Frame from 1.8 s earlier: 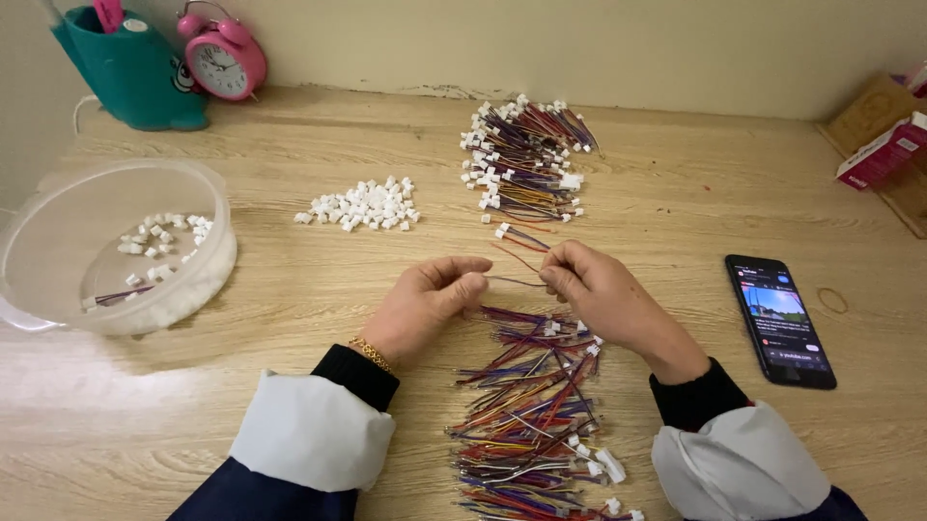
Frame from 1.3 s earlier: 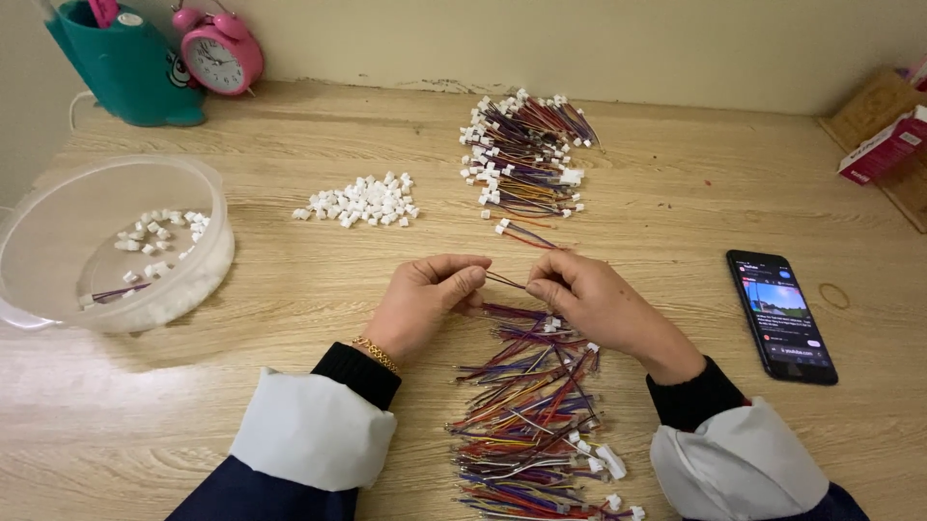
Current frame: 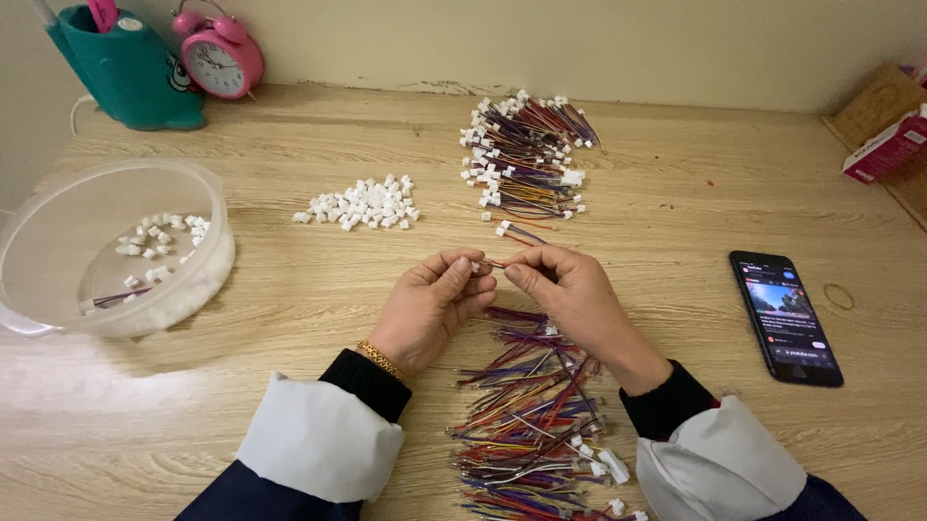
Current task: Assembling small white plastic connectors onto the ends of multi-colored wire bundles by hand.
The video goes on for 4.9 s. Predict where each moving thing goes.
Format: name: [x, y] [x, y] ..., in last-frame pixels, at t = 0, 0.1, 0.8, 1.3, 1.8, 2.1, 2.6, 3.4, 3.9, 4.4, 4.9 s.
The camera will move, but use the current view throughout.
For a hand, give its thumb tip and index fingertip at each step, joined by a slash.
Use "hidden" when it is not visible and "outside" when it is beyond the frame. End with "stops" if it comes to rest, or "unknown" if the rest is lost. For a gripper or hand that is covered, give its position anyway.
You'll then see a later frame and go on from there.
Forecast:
right hand: [508, 263]/[504, 265] [508, 264]/[502, 264] [508, 278]/[504, 279] stops

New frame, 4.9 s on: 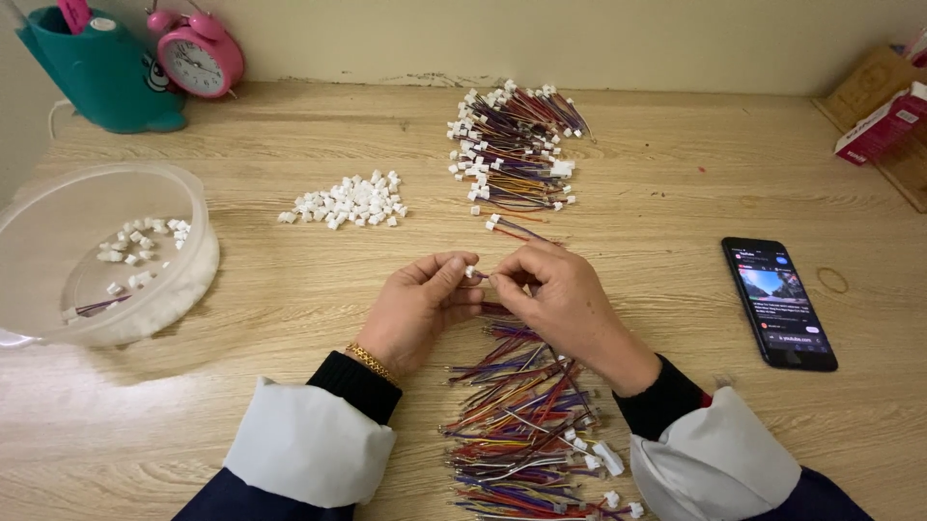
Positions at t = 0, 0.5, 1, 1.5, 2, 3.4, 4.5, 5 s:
red and purple wire pair: [488, 278] [490, 278] [522, 251] [512, 231] [522, 234] stops
small white connector: [469, 271] [475, 272] [486, 245] [487, 230] stops
red and purple wire pair: hidden [498, 310] [498, 310] [498, 310] [489, 311] [482, 262] stops
left hand: [459, 259]/[475, 260] [463, 261]/[475, 260] [406, 228]/[407, 214] [408, 215]/[407, 214] [431, 227]/[424, 221] [439, 243]/[449, 243] [467, 265]/[473, 262] [471, 265]/[475, 259]
right hand: [494, 277]/[495, 280] [494, 278]/[493, 280] [506, 253]/[507, 248] [503, 243]/[508, 233] [491, 307]/[502, 304] [487, 269]/[485, 248] [487, 273]/[478, 271] [489, 262]/[481, 264]

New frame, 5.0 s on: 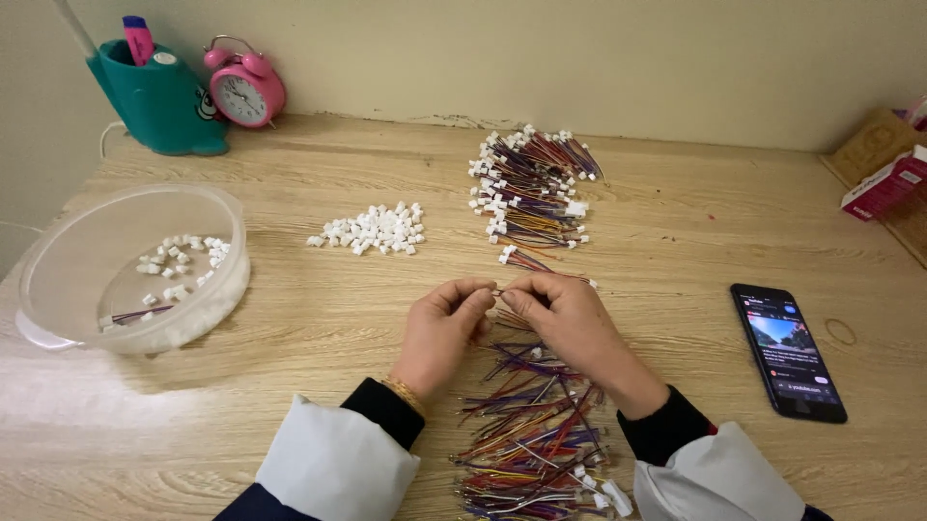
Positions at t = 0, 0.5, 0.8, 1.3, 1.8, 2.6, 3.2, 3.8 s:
left hand: [488, 295]/[492, 289] [466, 274]/[481, 280] [465, 279]/[483, 276] [456, 277]/[475, 278] [468, 287]/[482, 276] [469, 289]/[483, 278] [473, 290]/[487, 283] [476, 290]/[488, 283]
right hand: [506, 293]/[498, 294] [506, 293]/[497, 298] [506, 292]/[497, 297] [504, 294]/[497, 298] [507, 302]/[502, 304] [506, 300]/[503, 303] [508, 299]/[510, 306] [511, 303]/[510, 314]

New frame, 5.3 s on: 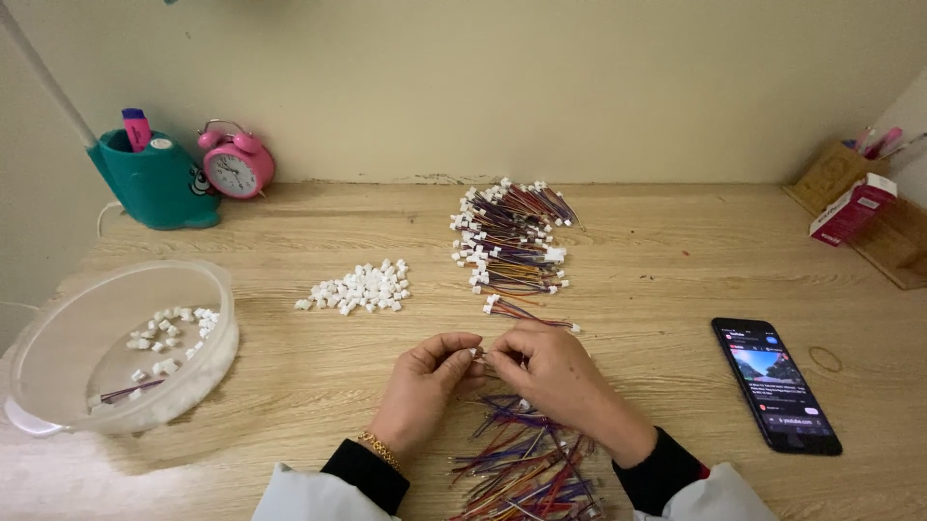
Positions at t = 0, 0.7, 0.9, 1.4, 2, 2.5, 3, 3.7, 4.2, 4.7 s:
red and purple wire pair: [490, 356] [486, 354] [486, 352] [503, 351] [513, 334] [519, 331] hidden hidden hidden hidden
small white connector: [477, 352] [475, 350] [475, 351] [470, 350] [486, 328] stops
red and orange wire pair: hidden hidden hidden hidden [527, 385] [506, 379] [491, 343] [485, 352] stops
left hand: [470, 355]/[479, 345] [470, 352]/[474, 343] [471, 354]/[476, 344] [478, 353]/[478, 334] [397, 311]/[397, 308] [394, 312]/[392, 306] [462, 353]/[467, 332] [454, 342]/[471, 331] [464, 347]/[474, 335] [471, 345]/[477, 343]
right hand: [490, 355]/[495, 367] [485, 356]/[490, 368] [489, 353]/[493, 369] [490, 351]/[488, 354] [497, 348]/[502, 347] [507, 380]/[521, 385] [504, 348]/[503, 352] [492, 355]/[487, 359] [490, 348]/[487, 352] [489, 344]/[486, 349]

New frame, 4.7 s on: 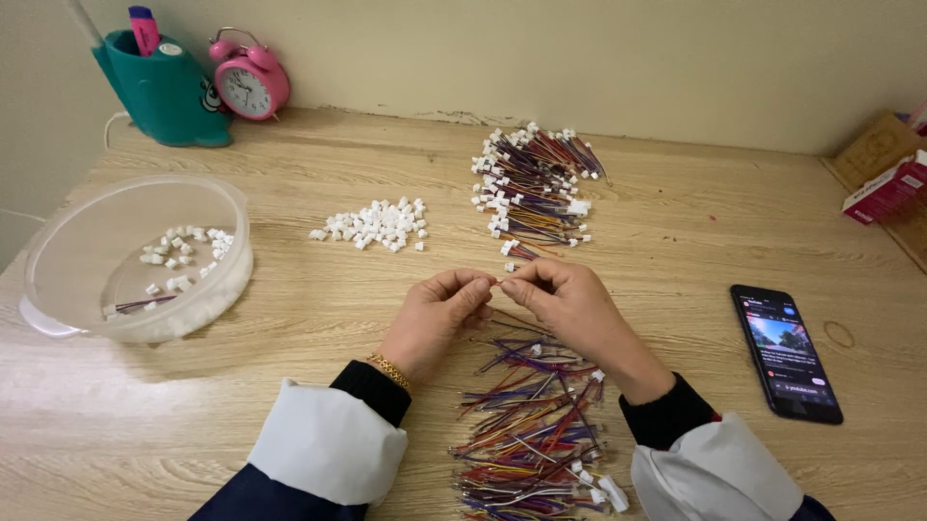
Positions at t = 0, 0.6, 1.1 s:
left hand: [487, 282]/[492, 281] [476, 279]/[485, 270] [466, 272]/[480, 265]

